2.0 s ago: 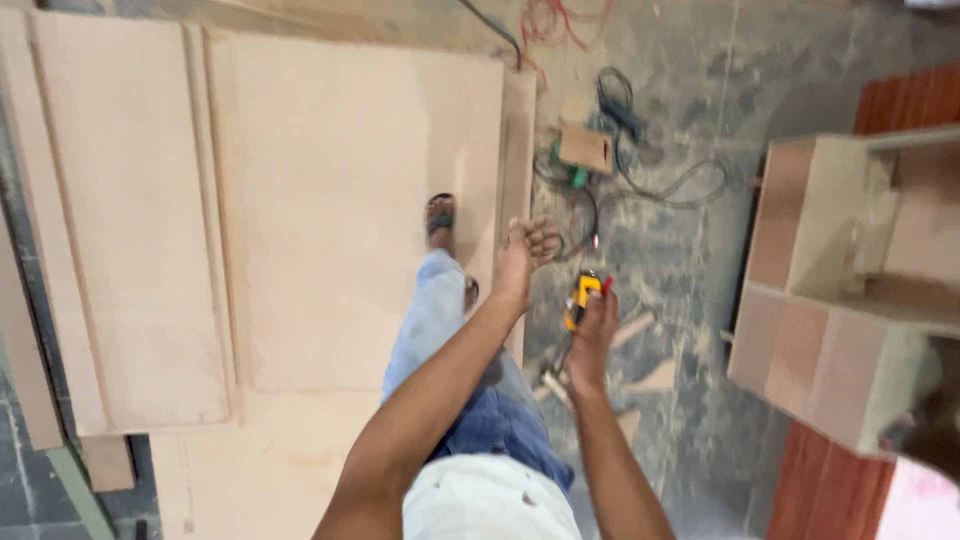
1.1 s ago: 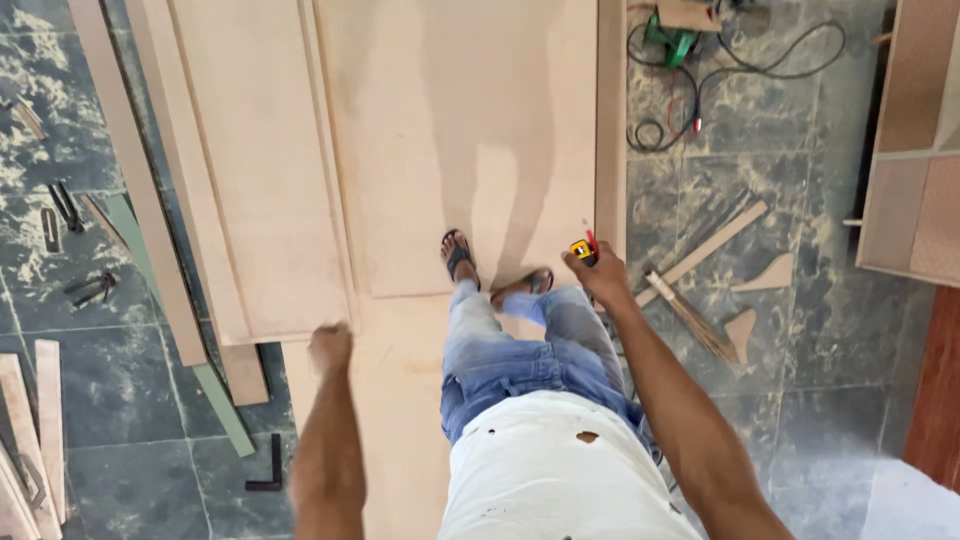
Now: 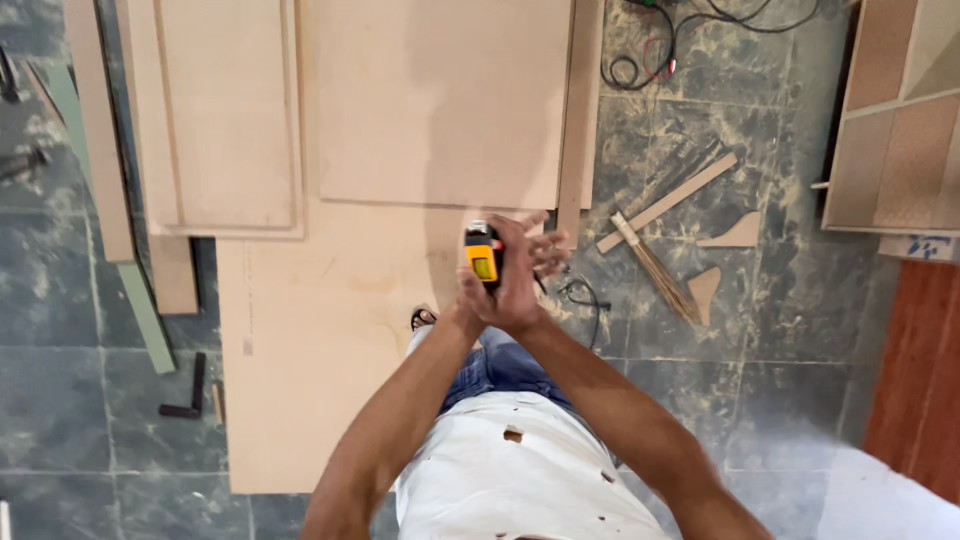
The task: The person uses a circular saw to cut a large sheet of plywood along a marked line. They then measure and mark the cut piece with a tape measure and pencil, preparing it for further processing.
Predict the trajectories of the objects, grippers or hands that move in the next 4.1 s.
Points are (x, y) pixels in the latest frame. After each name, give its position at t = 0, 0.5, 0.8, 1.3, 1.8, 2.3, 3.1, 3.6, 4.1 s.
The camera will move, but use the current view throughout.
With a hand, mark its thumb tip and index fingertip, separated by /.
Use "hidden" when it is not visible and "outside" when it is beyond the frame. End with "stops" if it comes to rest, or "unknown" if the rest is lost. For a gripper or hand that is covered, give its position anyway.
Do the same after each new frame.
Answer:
yellow and black tape measure: (482, 255) (497, 304) (528, 413) (544, 384) (513, 308) (442, 222) (440, 242) (429, 243) hidden
red pencil: (498, 245) (503, 287) (521, 396) (532, 369) (504, 295) (445, 217) (465, 230) (463, 241) (463, 241)
left hand: (495, 235)/(537, 219) (432, 393)/(435, 390) (398, 450)/(378, 470) (406, 425)/(388, 451) (364, 366)/(364, 375) (353, 218)/(355, 221) (396, 190)/(399, 189) (356, 191)/(351, 180) (385, 185)/(376, 169)
right hand: (465, 276)/(495, 226) (481, 313)/(499, 288) (509, 429)/(529, 405) (537, 405)/(533, 382) (499, 323)/(509, 306) (433, 218)/(443, 220) (462, 232)/(467, 232) (422, 243)/(428, 232) (396, 185)/(402, 165)

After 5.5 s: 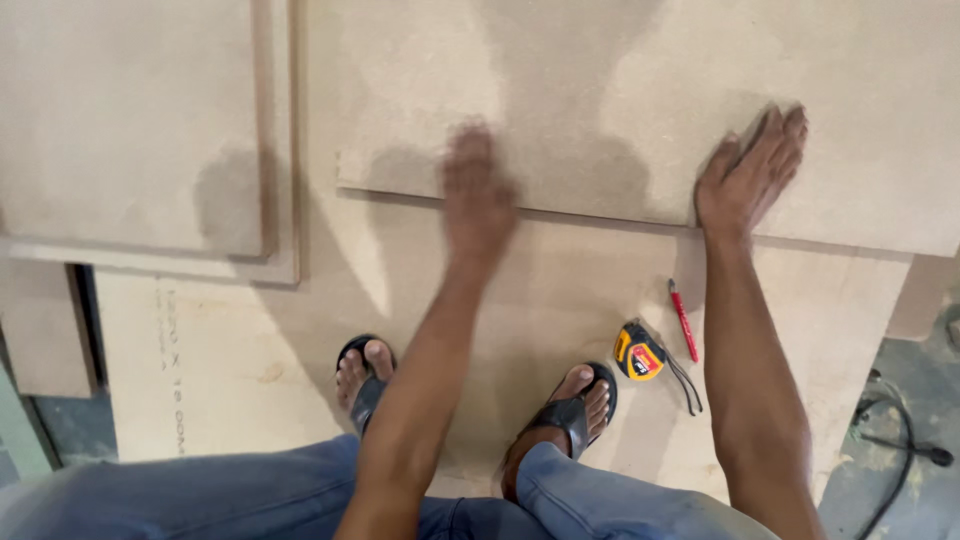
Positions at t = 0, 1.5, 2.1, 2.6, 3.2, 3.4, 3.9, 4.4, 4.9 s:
left hand: (507, 181)/(483, 129) (453, 120)/(530, 62) (571, 209)/(570, 163) (482, 170)/(465, 132) (421, 145)/(378, 101) (384, 150)/(345, 117) (379, 158)/(344, 124) (377, 182)/(344, 144) (377, 222)/(345, 188)
right hand: (730, 139)/(776, 106) (722, 166)/(733, 122) (605, 189)/(584, 156) (597, 182)/(628, 147) (597, 154)/(636, 123) (597, 158)/(635, 128) (594, 154)/(636, 125) (607, 193)/(624, 167) (679, 315)/(692, 294)

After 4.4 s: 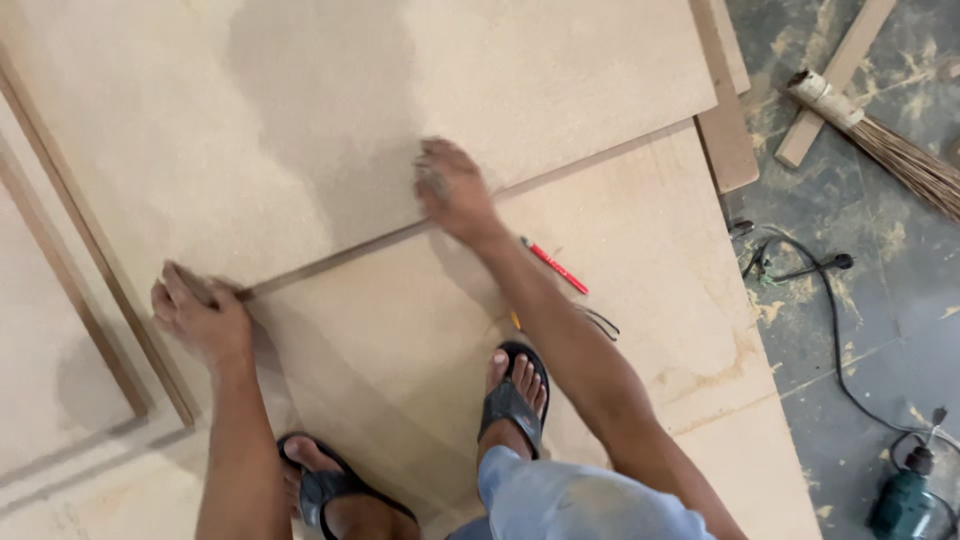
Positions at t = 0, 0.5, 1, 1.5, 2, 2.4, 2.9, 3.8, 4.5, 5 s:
red pencil: (555, 266) (538, 245) (499, 225) (523, 183) (536, 187) (554, 180) stops
large plywood sheet: (405, 112) (405, 112) (405, 112) (390, 69) (409, 58) (417, 47) (422, 42) (429, 55) stops
left hand: (213, 277)/(161, 259) (236, 314)/(183, 299) (214, 295)/(164, 287) (209, 286)/(168, 274) (228, 280)/(189, 270) (264, 285)/(222, 267) (276, 287)/(225, 268) stops
right hand: (416, 182)/(416, 154) (542, 253)/(542, 230) (498, 212)/(497, 215) (497, 198)/(535, 159) (495, 172)/(544, 141) (511, 162)/(552, 131) stops

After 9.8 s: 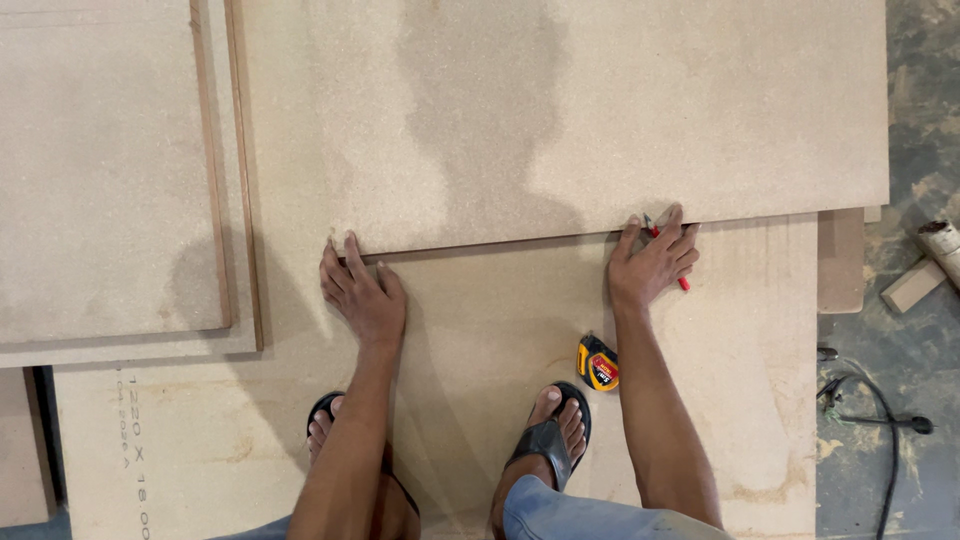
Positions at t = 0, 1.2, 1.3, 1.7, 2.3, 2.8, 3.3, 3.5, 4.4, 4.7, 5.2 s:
red pencil: (667, 255) (669, 255) (669, 255) (668, 255) (668, 254) (668, 254) (669, 255) (668, 255) (668, 252) (669, 251) (746, 233)
large plywood sheet: (603, 114) (603, 115) (603, 115) (602, 115) (602, 113) (602, 115) (602, 117) (602, 117) (596, 119) (584, 115) (656, 110)
right hand: (633, 222)/(680, 208) (633, 221)/(681, 208) (633, 221)/(681, 208) (633, 222)/(681, 208) (632, 222)/(681, 209) (632, 222)/(681, 209) (633, 221)/(681, 208) (632, 222)/(681, 208) (633, 221)/(679, 208) (635, 222)/(681, 207) (717, 202)/(753, 190)

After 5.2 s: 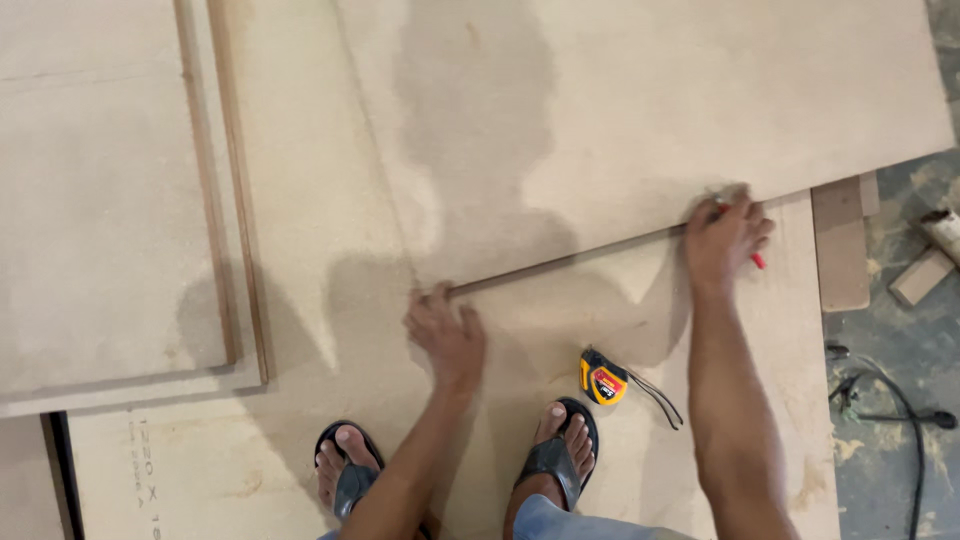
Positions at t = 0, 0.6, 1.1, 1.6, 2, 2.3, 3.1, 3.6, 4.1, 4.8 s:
red pencil: (739, 235) (635, 298) (584, 329) (702, 234) (639, 168) stops
large plywood sheet: (645, 117) (667, 121) (601, 164) (595, 146) outside stops
left hand: (466, 308)/(445, 285) (498, 282)/(459, 257) (526, 281)/(510, 268) (639, 265)/(611, 228) (611, 150)/(599, 122) outside outside outside stops
right hand: (707, 207)/(743, 193) (636, 265)/(615, 258) (598, 296)/(586, 280) (689, 242)/(716, 211) (685, 183)/(689, 127) (876, 35)/(896, 0) outside outside outside outside

